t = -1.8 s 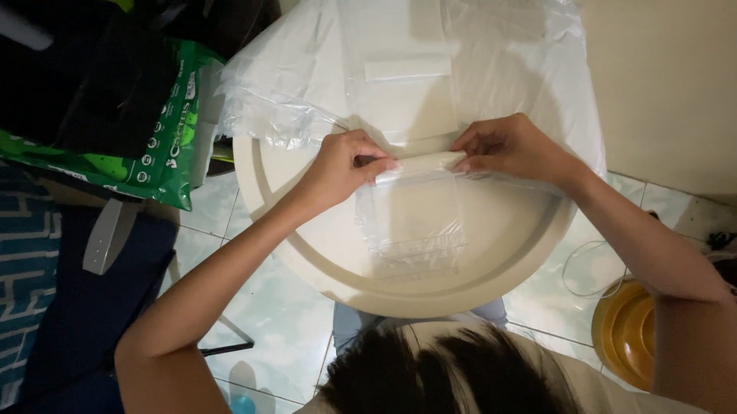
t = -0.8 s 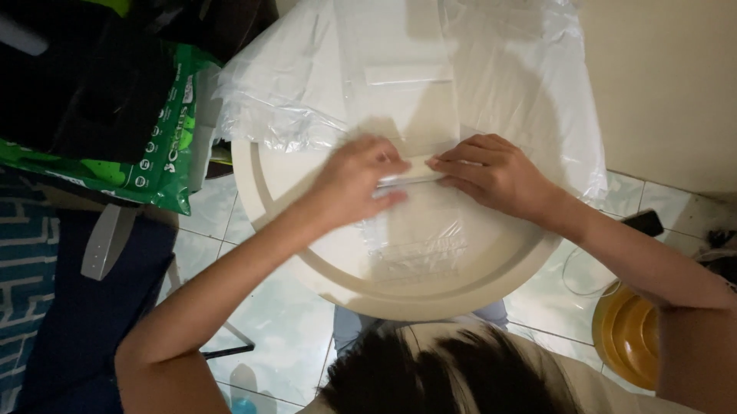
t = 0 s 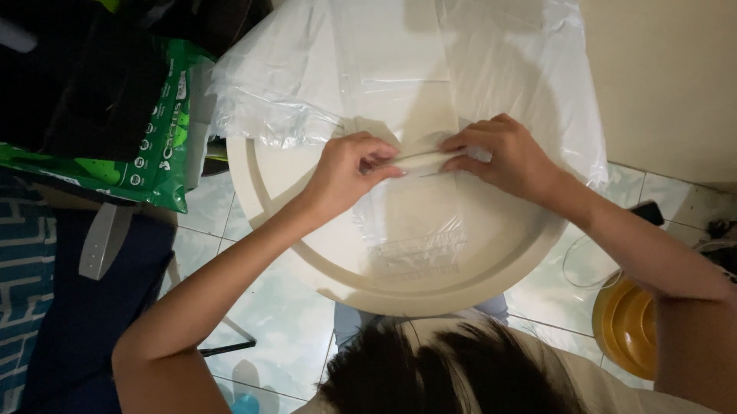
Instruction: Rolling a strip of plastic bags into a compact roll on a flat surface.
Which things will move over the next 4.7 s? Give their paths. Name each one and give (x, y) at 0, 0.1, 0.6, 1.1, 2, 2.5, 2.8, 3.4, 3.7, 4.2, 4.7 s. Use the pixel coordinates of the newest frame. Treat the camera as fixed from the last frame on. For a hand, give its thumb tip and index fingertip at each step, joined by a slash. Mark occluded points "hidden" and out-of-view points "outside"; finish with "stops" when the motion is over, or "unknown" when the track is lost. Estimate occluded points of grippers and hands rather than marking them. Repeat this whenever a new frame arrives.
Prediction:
left hand: (404, 175)/(397, 154) (399, 172)/(394, 152) (382, 152)/(386, 139) (408, 180)/(414, 161) (407, 179)/(401, 148) (405, 179)/(410, 155) (405, 176)/(412, 156) (400, 178)/(401, 146) (373, 186)/(387, 149) (363, 146)/(394, 123) (392, 172)/(400, 130)

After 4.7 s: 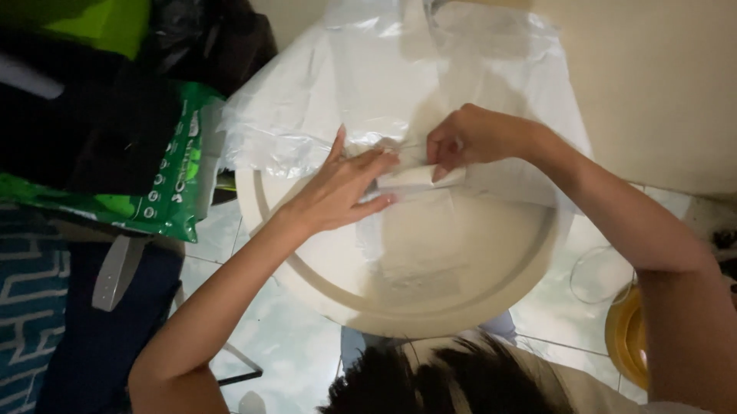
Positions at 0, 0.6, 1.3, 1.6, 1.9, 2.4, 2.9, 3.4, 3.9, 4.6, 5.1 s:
roll of translucent white plastic bags: (419, 177) (421, 177) (415, 182) (404, 196) (408, 193) (410, 192) (413, 183) (415, 186) (423, 189) (416, 190) (421, 183)
left hand: (393, 197)/(399, 158) (400, 196)/(405, 175) (388, 185)/(403, 158) (388, 177)/(404, 149) (387, 170)/(399, 146) (400, 216)/(396, 187) (392, 198)/(391, 182) (383, 186)/(388, 177) (400, 217)/(412, 188) (397, 206)/(396, 185) (399, 206)/(407, 193)
right hand: (441, 182)/(434, 169) (437, 182)/(432, 157) (431, 194)/(428, 177) (423, 205)/(413, 194) (426, 201)/(419, 190) (424, 191)/(416, 182) (439, 186)/(433, 156) (440, 185)/(440, 163) (437, 198)/(432, 169) (443, 192)/(446, 181) (444, 180)/(444, 172)

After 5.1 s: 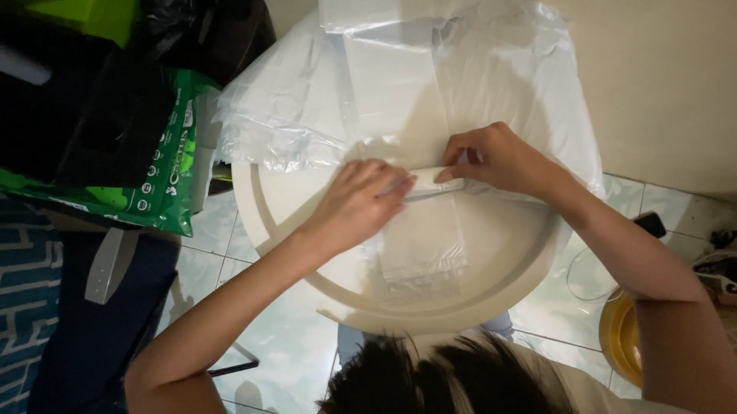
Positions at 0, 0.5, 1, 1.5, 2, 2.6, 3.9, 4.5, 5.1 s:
left hand: (400, 203)/(408, 190) (394, 202)/(413, 180) (391, 202)/(394, 183) (369, 170)/(379, 162) (402, 194)/(409, 180) (397, 203)/(398, 185) (383, 187)/(393, 176) (405, 213)/(405, 195) (392, 210)/(390, 191)
right hand: (446, 177)/(447, 169) (444, 190)/(441, 177) (448, 186)/(445, 174) (447, 173)/(441, 166) (452, 164)/(448, 158) (446, 191)/(444, 182) (447, 171)/(437, 178) (446, 200)/(445, 188) (443, 193)/(445, 177)

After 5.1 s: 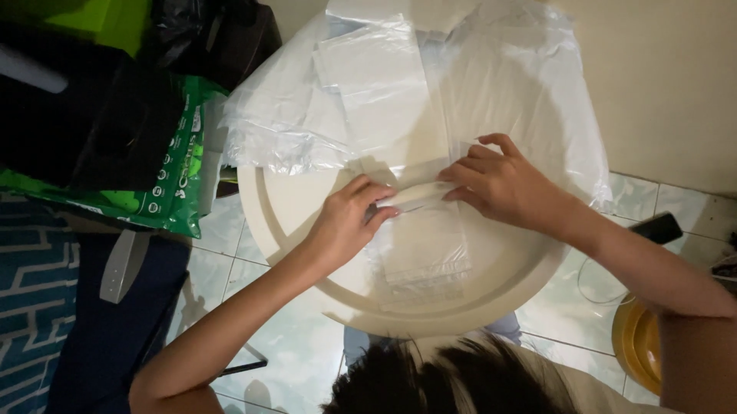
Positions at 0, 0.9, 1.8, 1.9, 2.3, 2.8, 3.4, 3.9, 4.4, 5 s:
roll of translucent white plastic bags: (417, 194) (422, 190) (416, 186) (416, 186) (413, 181) (415, 189) (418, 182) (399, 187) (399, 175) (401, 182)
left hand: (394, 212)/(392, 194) (398, 214)/(406, 196) (388, 197)/(394, 175) (385, 194)/(391, 176) (380, 189)/(383, 177) (394, 207)/(395, 188) (426, 211)/(416, 197) (412, 187)/(424, 173) (419, 169)/(429, 139) (424, 174)/(426, 144)
right hand: (446, 195)/(447, 179) (441, 188)/(439, 173) (441, 186)/(439, 171) (441, 184)/(437, 170) (438, 171)/(433, 166) (441, 181)/(435, 167) (428, 183)/(403, 152) (444, 186)/(411, 128) (394, 247)/(397, 134) (413, 269)/(426, 124)

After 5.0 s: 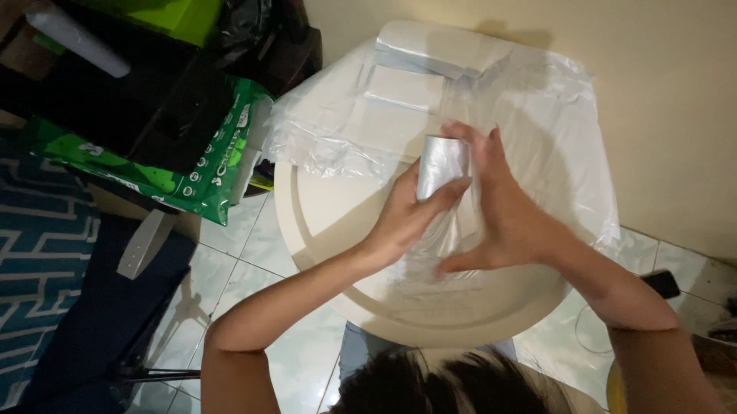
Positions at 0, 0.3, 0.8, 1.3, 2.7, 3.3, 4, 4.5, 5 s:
roll of translucent white plastic bags: (441, 184) (437, 194) (425, 190) (449, 173) (448, 142) (440, 147) (450, 142) (460, 152) (440, 157)
left hand: (463, 179)/(464, 155) (460, 195)/(464, 175) (454, 204)/(459, 175) (450, 209)/(449, 166) (417, 165)/(419, 140) (417, 155)/(420, 133) (411, 156)/(421, 131) (419, 163)/(429, 143) (432, 175)/(438, 119)
right hand: (439, 267)/(479, 130) (486, 211)/(475, 183) (477, 201)/(492, 196) (490, 219)/(475, 162) (475, 152)/(461, 115) (469, 157)/(465, 136) (491, 135)/(493, 133) (488, 156)/(486, 127) (476, 143)/(447, 122)

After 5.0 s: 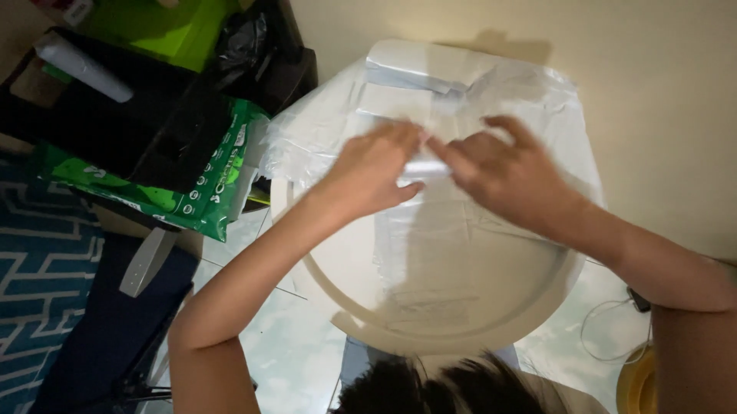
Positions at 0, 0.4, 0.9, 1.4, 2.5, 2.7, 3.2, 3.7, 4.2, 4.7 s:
roll of translucent white plastic bags: (426, 170) (430, 182) (419, 225) (419, 231) (437, 222) (437, 222) (437, 228) (436, 225) (433, 212) (422, 208)
left hand: (421, 187)/(424, 133) (409, 133)/(422, 139) (431, 155)/(421, 146) (416, 159)/(416, 149) (417, 224)/(421, 221) (417, 221)/(420, 223) (424, 244)/(427, 232) (418, 240)/(417, 222) (406, 215)/(414, 201) (399, 203)/(403, 192)
right hand: (460, 156)/(430, 137) (453, 185)/(446, 172) (432, 240)/(424, 222) (438, 241)/(424, 221) (441, 231)/(440, 203) (445, 233)/(447, 204) (446, 240)/(443, 222) (459, 232)/(453, 217) (462, 210)/(457, 194) (440, 218)/(439, 207)

